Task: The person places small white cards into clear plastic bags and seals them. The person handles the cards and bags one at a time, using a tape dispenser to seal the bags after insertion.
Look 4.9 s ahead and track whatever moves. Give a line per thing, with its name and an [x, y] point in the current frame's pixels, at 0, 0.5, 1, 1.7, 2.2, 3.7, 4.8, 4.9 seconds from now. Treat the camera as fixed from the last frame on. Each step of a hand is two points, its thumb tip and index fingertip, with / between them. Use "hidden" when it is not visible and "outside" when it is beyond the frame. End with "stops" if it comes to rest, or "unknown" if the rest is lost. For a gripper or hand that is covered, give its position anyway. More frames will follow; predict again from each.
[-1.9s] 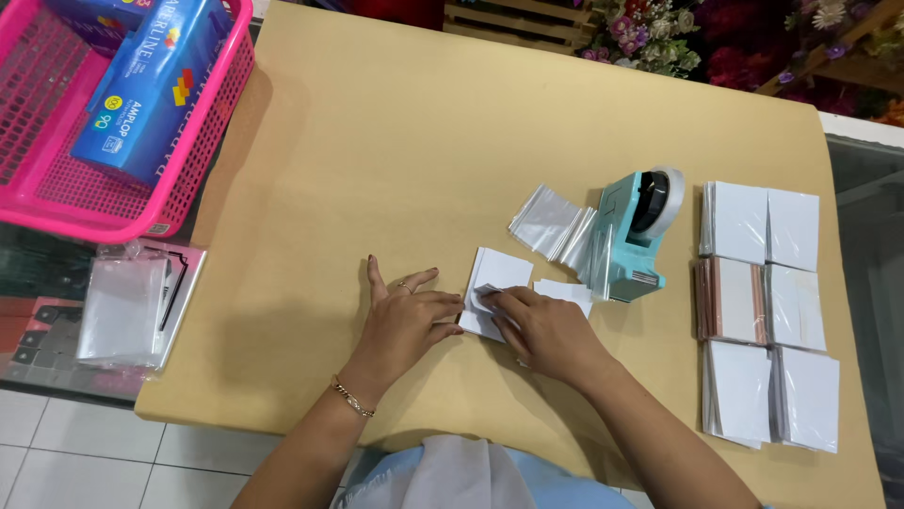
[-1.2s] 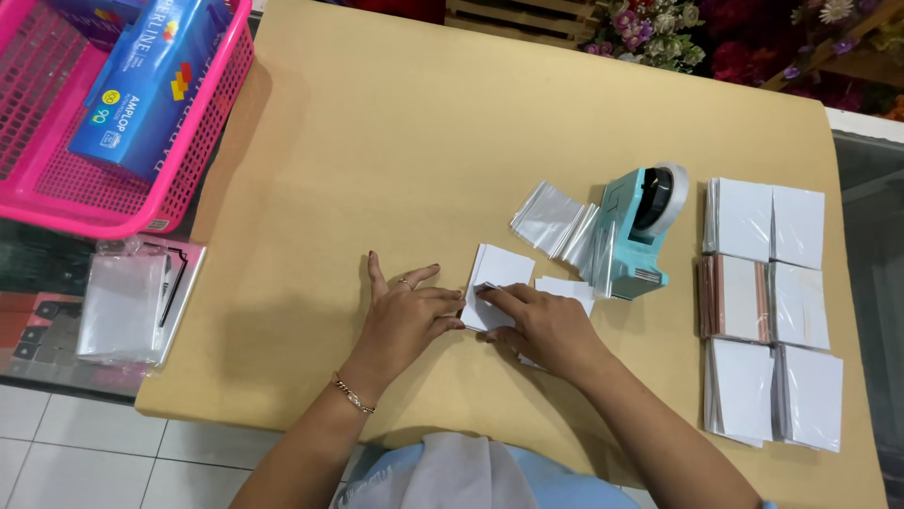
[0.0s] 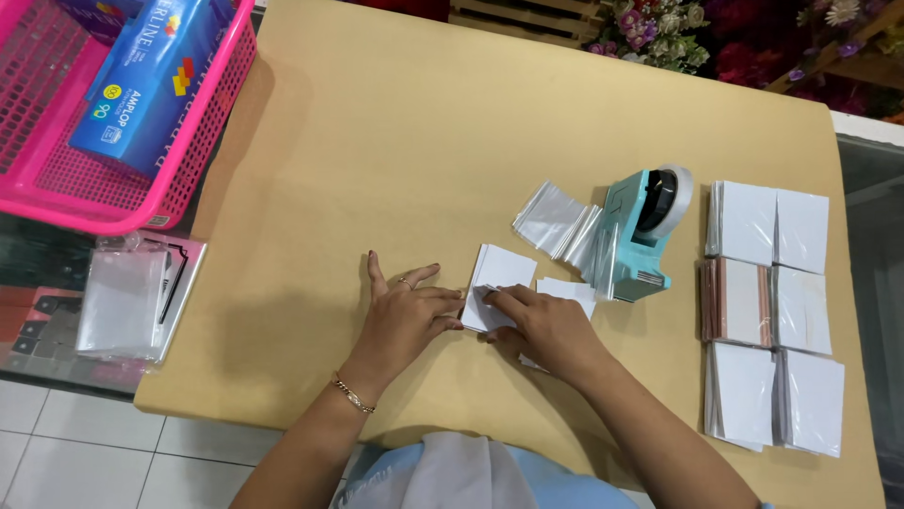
stack of white cards: [500, 288] [500, 290] [500, 289] [498, 292] [572, 311] [555, 312] [597, 336] [589, 334]
left hand: [462, 323]/[464, 307] [460, 322]/[463, 309] [462, 322]/[465, 307] [474, 300]/[473, 296] [479, 324]/[486, 300] [528, 369]/[536, 298] [580, 377]/[584, 314] [572, 362]/[570, 313]
right hand: [495, 333]/[493, 305] [519, 314]/[480, 291] [494, 334]/[490, 301] [505, 323]/[493, 302] [599, 328]/[581, 316] [546, 343]/[555, 309] [588, 353]/[602, 324] [589, 354]/[592, 335]

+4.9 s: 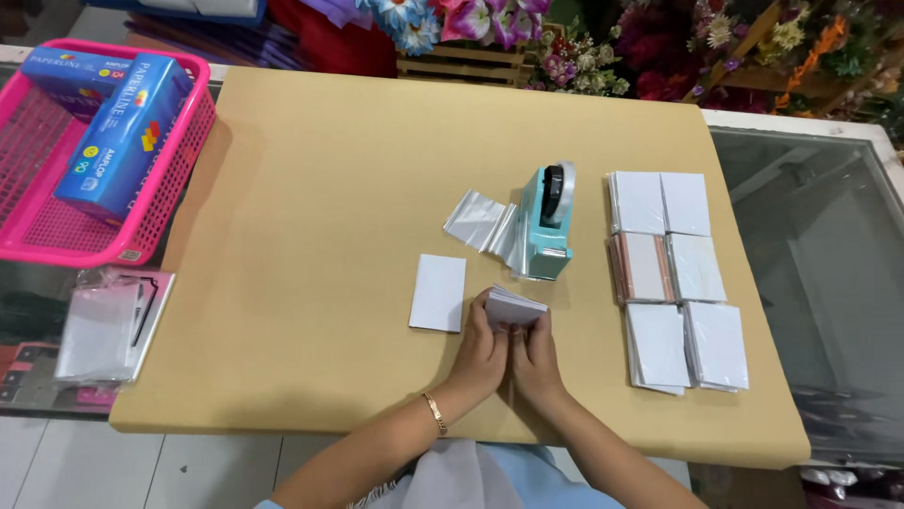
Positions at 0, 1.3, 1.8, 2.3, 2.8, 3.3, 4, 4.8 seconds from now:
stack of white cards: [514, 308] [582, 323] [567, 324] [556, 338] [503, 296] [501, 289] [486, 308] [546, 261]
clear plastic bag: hidden hidden [486, 223] [488, 224] [503, 221] [490, 198] [396, 211] [477, 278]
clear plastic bag: hidden hidden hidden hidden [533, 226] [539, 194] [514, 258] [514, 258]
left hand: [498, 332]/[492, 290] [505, 253]/[507, 256] [507, 257]/[498, 222] [453, 202]/[464, 218] [482, 222]/[492, 228] [496, 190]/[468, 203] [388, 220]/[386, 191] [478, 254]/[488, 249]
right hand: [520, 328]/[521, 312] [604, 330]/[600, 321] [587, 330]/[579, 313] [577, 339]/[566, 328] [527, 296]/[522, 288] [525, 289]/[523, 286] [509, 311]/[505, 304] [572, 268]/[566, 250]

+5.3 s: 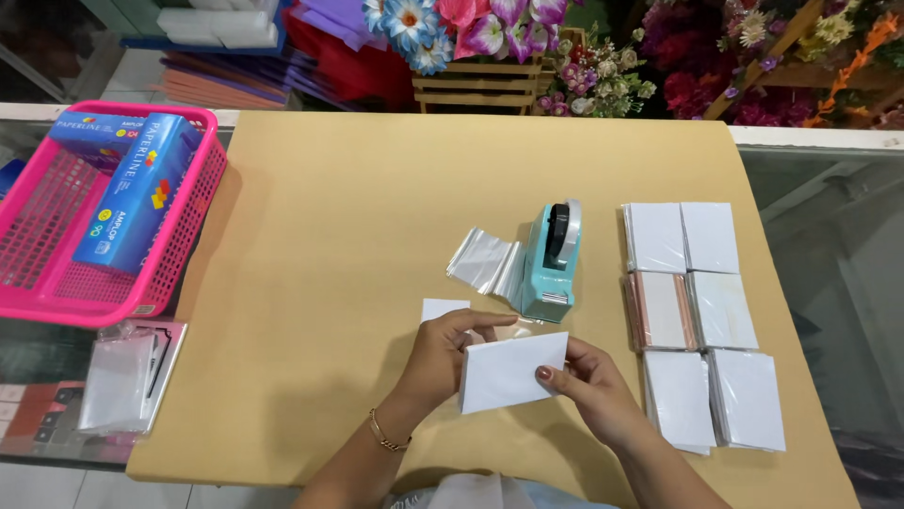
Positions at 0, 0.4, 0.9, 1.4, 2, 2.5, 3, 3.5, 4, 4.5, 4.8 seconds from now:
stack of white cards: [513, 372] [517, 383] [508, 387] [583, 337] [556, 364] [543, 355] [534, 353] [535, 345] [527, 346] [542, 330] [523, 345]
clear plastic bag: [497, 344] [502, 349] [497, 358] [476, 368] [473, 374] [460, 393] [475, 390] [482, 385] [481, 397] [479, 383] [486, 378]
left hand: [467, 360]/[512, 322] [487, 322]/[499, 337] [499, 344]/[514, 342] [499, 359]/[481, 346] [496, 363]/[489, 345] [496, 356]/[490, 347] [504, 372]/[509, 350] [509, 359]/[516, 311] [500, 375]/[508, 335] [497, 343]/[492, 333] [516, 346]/[512, 332]
right hand: [541, 373]/[527, 348] [539, 381]/[534, 376] [535, 386]/[529, 377] [608, 349]/[613, 333] [586, 371]/[579, 364] [572, 360]/[572, 358] [562, 354]/[563, 357] [563, 339]/[562, 344] [553, 339]/[551, 344] [561, 323]/[549, 282] [544, 339]/[530, 294]

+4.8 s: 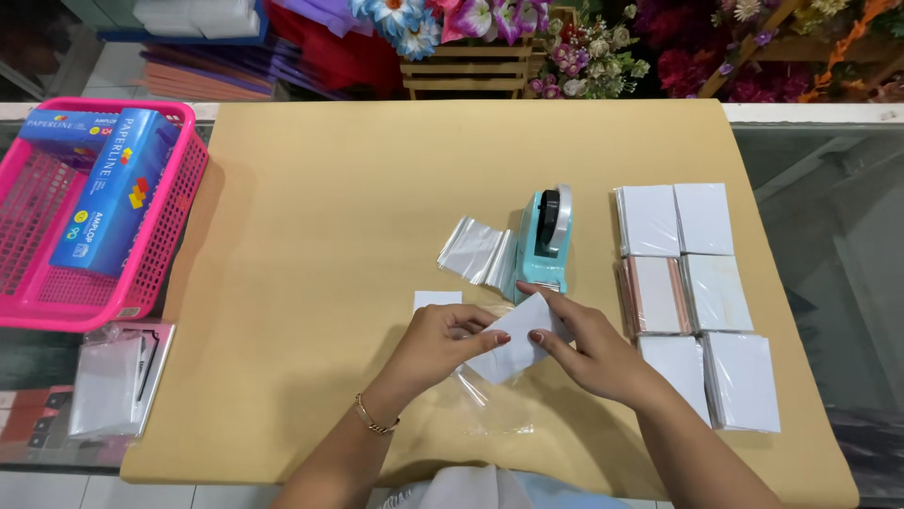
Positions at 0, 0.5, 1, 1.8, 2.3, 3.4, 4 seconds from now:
stack of white cards: [514, 339] [501, 338] [477, 367] [501, 331] [501, 340] [507, 334] [511, 353]
clear plastic bag: [477, 375] [487, 359] [481, 356] [505, 322] [506, 329] [513, 326] [516, 349]
left hand: [506, 342]/[503, 326] [500, 355]/[497, 331] [486, 308]/[489, 299] [521, 376]/[488, 304] [526, 377]/[503, 311] [526, 369]/[502, 306] [510, 387]/[517, 325]
right hand: [535, 333]/[520, 288] [520, 323]/[517, 289] [499, 343]/[498, 342] [543, 293]/[538, 275] [521, 351]/[539, 314] [521, 356]/[546, 308] [528, 359]/[529, 373]

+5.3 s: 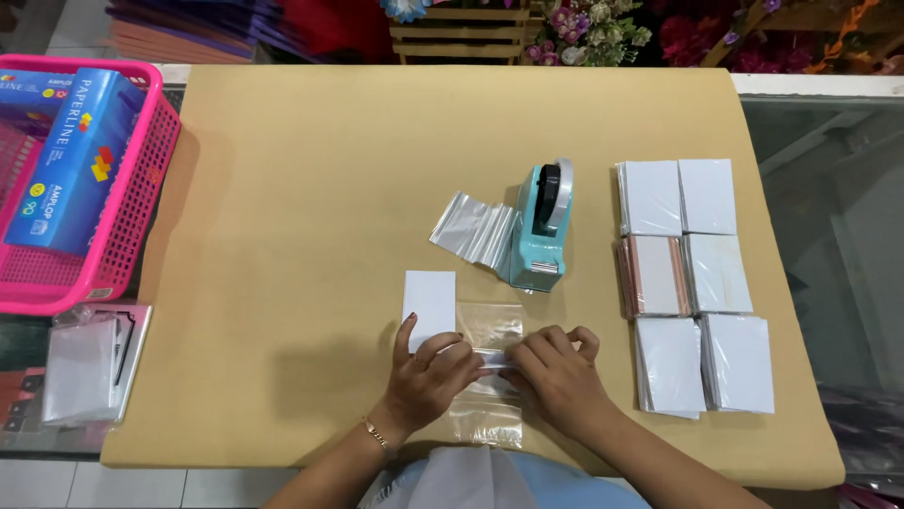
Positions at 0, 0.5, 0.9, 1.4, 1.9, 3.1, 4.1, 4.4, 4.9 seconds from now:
stack of white cards: [487, 363] [480, 370] [488, 373] [508, 383] [524, 384] [508, 358] [500, 363] [496, 351] [497, 354]
clear plastic bag: [492, 363] [483, 370] [490, 373] [511, 383] [536, 383] [518, 356] [503, 363] [499, 352] [500, 354]
left hand: [489, 362]/[472, 356] [467, 366]/[463, 376] [495, 380]/[501, 362] [506, 398]/[512, 374] [504, 394]/[511, 385] [495, 368]/[505, 352] [491, 377]/[502, 361] [497, 371]/[486, 355] [497, 365]/[502, 337]
right hand: [511, 362]/[519, 361] [507, 370]/[498, 366] [505, 375]/[506, 374] [510, 393]/[508, 389] [583, 376]/[598, 385] [545, 364]/[547, 323] [515, 375]/[511, 360] [510, 361]/[509, 349] [504, 361]/[507, 354]

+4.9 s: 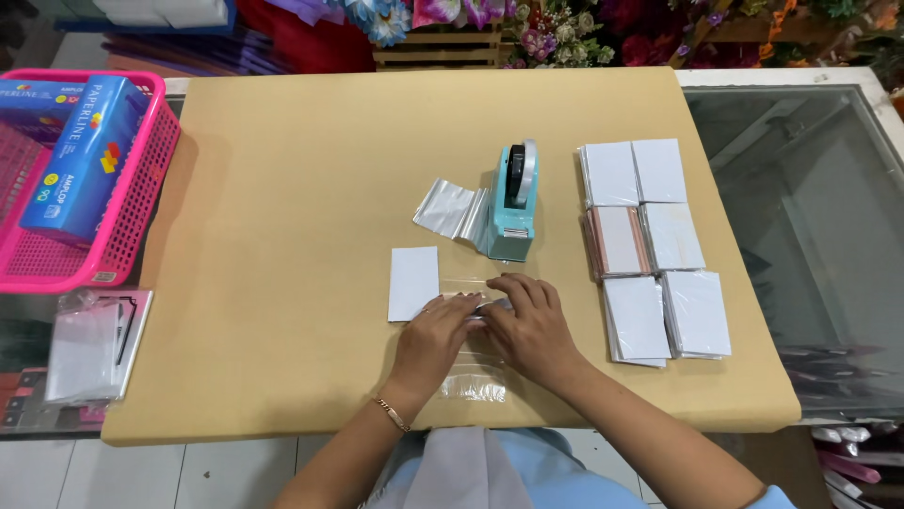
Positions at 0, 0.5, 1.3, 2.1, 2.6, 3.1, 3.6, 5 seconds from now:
stack of white cards: [477, 314] [478, 308] [436, 312] [448, 320] [452, 314] [481, 321] [487, 324] [473, 303]
clear plastic bag: [480, 314] [493, 302] [446, 301] [460, 309] [464, 304] [483, 316] [489, 320] [476, 302]
piece of clear tape: hidden hidden [522, 236] [518, 261] [540, 243] [485, 282] [503, 286] hidden
left hand: [478, 323]/[482, 298] [473, 317]/[478, 303] [420, 303]/[423, 294] [430, 303]/[431, 294] [438, 301]/[440, 290] [468, 291]/[472, 282] [478, 301]/[484, 293] [442, 310]/[446, 297]
right hand: [484, 320]/[486, 313] [555, 284]/[557, 275] [530, 234]/[531, 237] [518, 262]/[517, 264] [544, 238]/[539, 241] [496, 281]/[495, 275] [499, 292]/[507, 280] [516, 291]/[517, 284]

